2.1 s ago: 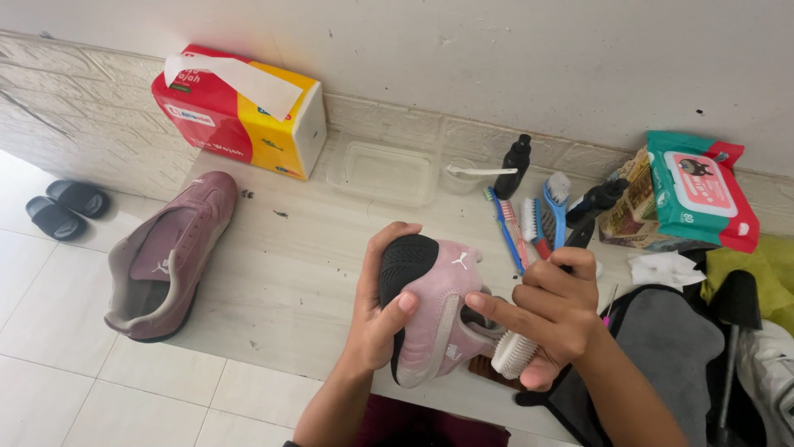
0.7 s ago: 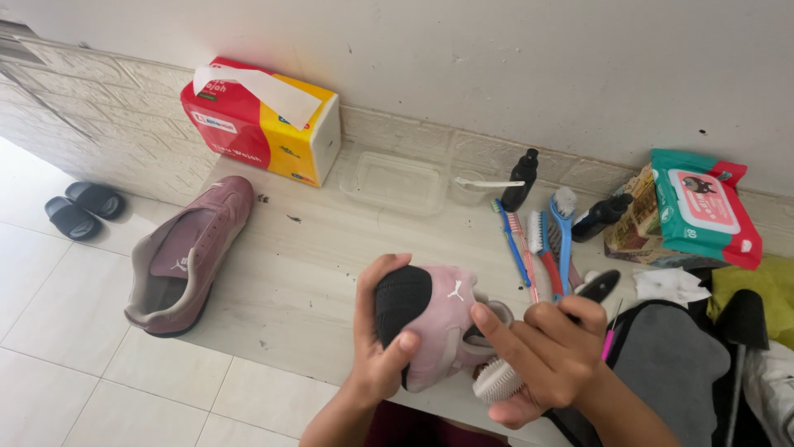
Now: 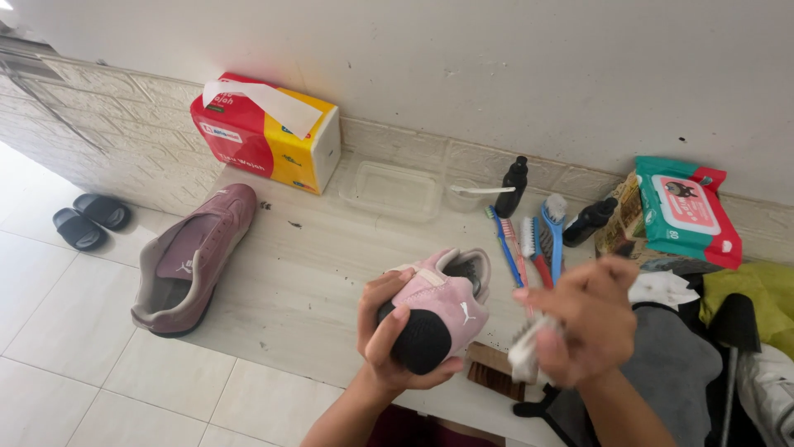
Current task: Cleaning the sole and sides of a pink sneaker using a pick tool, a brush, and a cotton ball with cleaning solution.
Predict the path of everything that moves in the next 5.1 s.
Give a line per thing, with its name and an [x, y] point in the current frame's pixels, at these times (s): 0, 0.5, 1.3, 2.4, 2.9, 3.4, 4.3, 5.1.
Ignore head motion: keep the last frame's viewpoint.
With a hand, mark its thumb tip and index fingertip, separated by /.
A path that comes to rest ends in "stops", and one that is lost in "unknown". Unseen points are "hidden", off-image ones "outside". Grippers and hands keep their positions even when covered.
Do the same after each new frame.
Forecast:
pink suede sneaker: [437, 308] [450, 327] [459, 329] [445, 293] [468, 294] [367, 295] [306, 297] [304, 308]
black-handled white brush: [540, 341] [542, 359] [543, 307] [541, 329] [550, 350] [507, 289] [489, 277] [489, 277]
left hand: [461, 368]/[404, 315] [490, 371]/[435, 356] [508, 385]/[443, 368] unknown
right hand: [548, 337]/[521, 296] [582, 304]/[571, 336] [548, 283]/[565, 311] [505, 290]/[500, 291] [522, 317]/[522, 307] [500, 259]/[489, 271] [409, 347]/[386, 315] [408, 341]/[384, 308]

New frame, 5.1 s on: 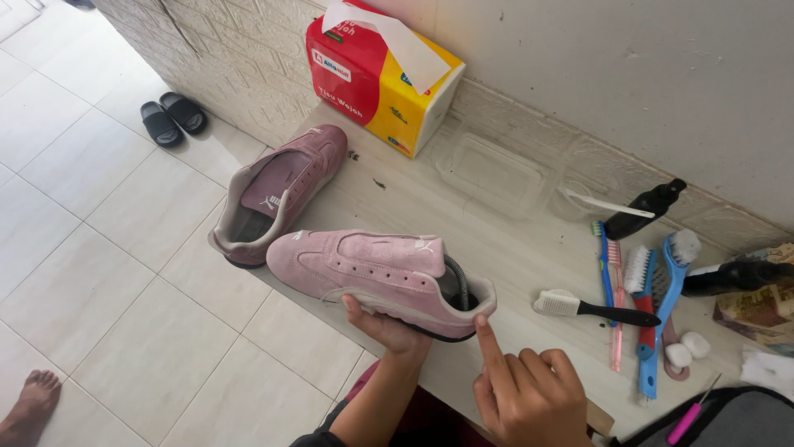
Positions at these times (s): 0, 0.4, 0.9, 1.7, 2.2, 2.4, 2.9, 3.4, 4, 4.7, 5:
pink suede sneaker: [380, 281] [381, 284] [384, 284] [417, 275] [408, 276] [400, 280] [386, 285] [388, 289] [412, 287] [436, 279] [440, 281]
left hand: [345, 298]/[369, 249] [346, 305]/[368, 250] [356, 312]/[380, 260] [379, 274]/[416, 245] [360, 275]/[398, 237] [356, 288]/[391, 242] [343, 301]/[354, 241] [346, 311]/[361, 250] [370, 294]/[413, 256] [456, 301]/[395, 259] [473, 316]/[398, 272]
right hand: [497, 359]/[481, 317] [507, 340]/[504, 301] [494, 354]/[499, 312] [501, 367]/[472, 322] [514, 384]/[507, 330] [510, 390]/[496, 337] [502, 390]/[485, 339] [482, 392]/[464, 344] [498, 398]/[473, 342] [491, 354]/[522, 270] [507, 331]/[524, 272]

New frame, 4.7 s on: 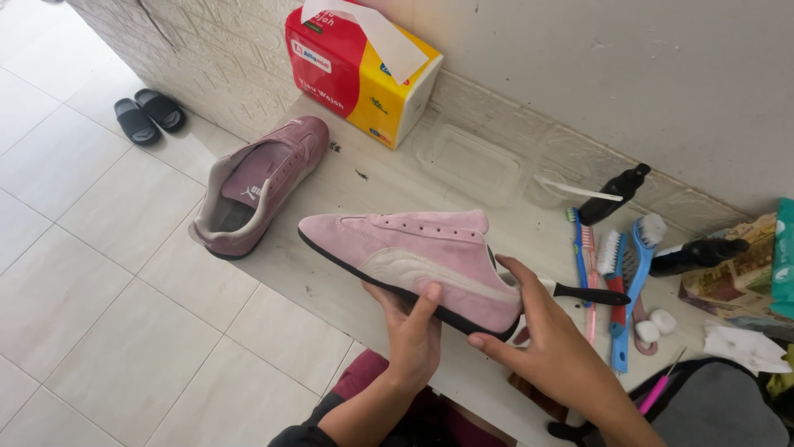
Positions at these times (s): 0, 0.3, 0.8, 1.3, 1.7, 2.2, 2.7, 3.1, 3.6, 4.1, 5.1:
pink suede sneaker: [416, 264] [420, 266] [414, 264] [452, 273] [471, 280] [471, 279] [436, 292] [453, 317] [452, 313] [442, 312] [436, 310]
left hand: [435, 284]/[376, 247] [452, 299]/[379, 261] [439, 295]/[381, 253] [331, 275]/[418, 254] [380, 316]/[421, 263] [381, 322]/[420, 263] [388, 330]/[451, 252] [420, 359]/[417, 310] [427, 354]/[426, 313] [454, 302]/[453, 273] [441, 281]/[443, 277]
right hand: [468, 333]/[498, 254] [484, 311]/[500, 256] [494, 309]/[498, 252] [564, 271]/[569, 217] [499, 331]/[539, 267] [519, 341]/[532, 260] [724, 248]/[691, 238] [680, 354]/[651, 321] [642, 339]/[655, 320] [534, 316]/[532, 339] [474, 293]/[463, 287]

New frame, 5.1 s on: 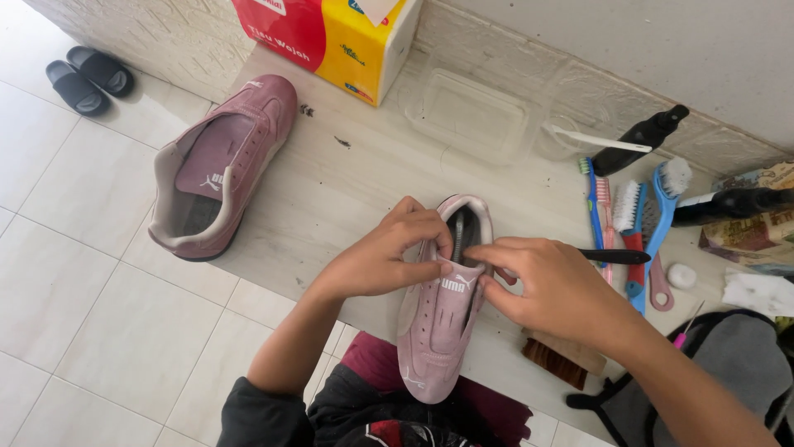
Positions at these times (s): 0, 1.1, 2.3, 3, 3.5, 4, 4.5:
pink suede sneaker: [442, 300] [441, 301] [439, 300] [424, 315] [421, 314] [431, 293] [431, 285]
white cotton ball: hidden hidden hidden [513, 370] [528, 381] [546, 333] [518, 340]
wooden bristle brush: [561, 356] [561, 356] [574, 334] [594, 326] stops
left hand: [445, 268]/[448, 264] [438, 272]/[447, 263] [435, 251]/[447, 255] [439, 332]/[427, 338] [455, 344]/[434, 339] [443, 305]/[423, 288] [452, 326]/[403, 279]
right hand: [484, 278]/[470, 270] [478, 264]/[475, 277] [571, 363]/[595, 322] [492, 348]/[452, 346] [480, 352]/[469, 348] [532, 338]/[523, 307] [516, 347]/[503, 333]

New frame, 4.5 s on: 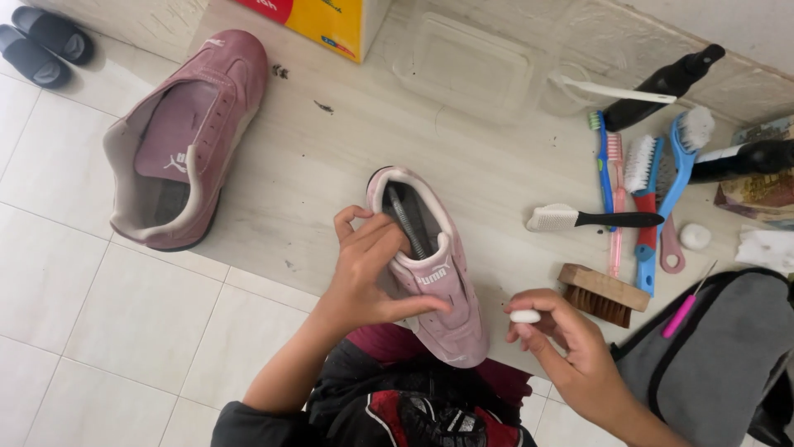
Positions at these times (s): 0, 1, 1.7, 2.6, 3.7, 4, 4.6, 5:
pink suede sneaker: [431, 269] [441, 284] [449, 296] [438, 291] stops
white cotton ball: [525, 317] [550, 340] [549, 313] [518, 327] [520, 326] [522, 326] [522, 325] [531, 317]
left hand: [455, 312]/[399, 264] [441, 312]/[395, 323] [429, 308]/[390, 308] [396, 301]/[363, 321] [396, 310]/[364, 322] [397, 313]/[367, 320] [398, 321]/[364, 332] [399, 325]/[362, 338]
right hand: [523, 325]/[509, 311] [543, 345]/[550, 316] [546, 317]/[554, 305] [517, 323]/[523, 315] [513, 325]/[525, 315] [512, 326]/[528, 315] [513, 327]/[528, 314] [522, 317]/[538, 303]

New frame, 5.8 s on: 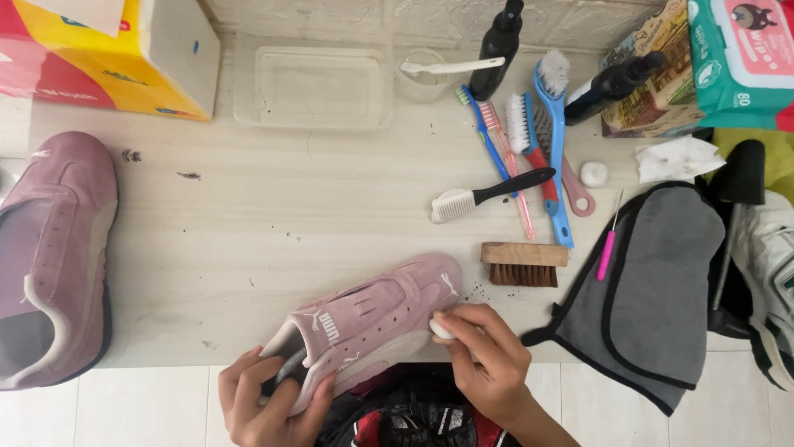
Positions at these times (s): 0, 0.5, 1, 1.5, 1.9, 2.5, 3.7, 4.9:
white cotton ball: [440, 328] [455, 305] [437, 323] [442, 315] [429, 332] [451, 321] [447, 334] [464, 314]
left hand: [329, 368]/[299, 395] [333, 369]/[300, 393] [333, 369]/[301, 394] [335, 369]/[302, 395] [333, 370]/[303, 396] [333, 368]/[303, 393] [328, 365]/[302, 389] [388, 388]/[342, 393]
right hand: [443, 326]/[439, 318] [455, 304]/[457, 291] [443, 318]/[439, 315] [447, 311]/[449, 305] [447, 324]/[433, 324] [457, 320]/[458, 314] [443, 339]/[455, 334] [454, 317]/[461, 303]

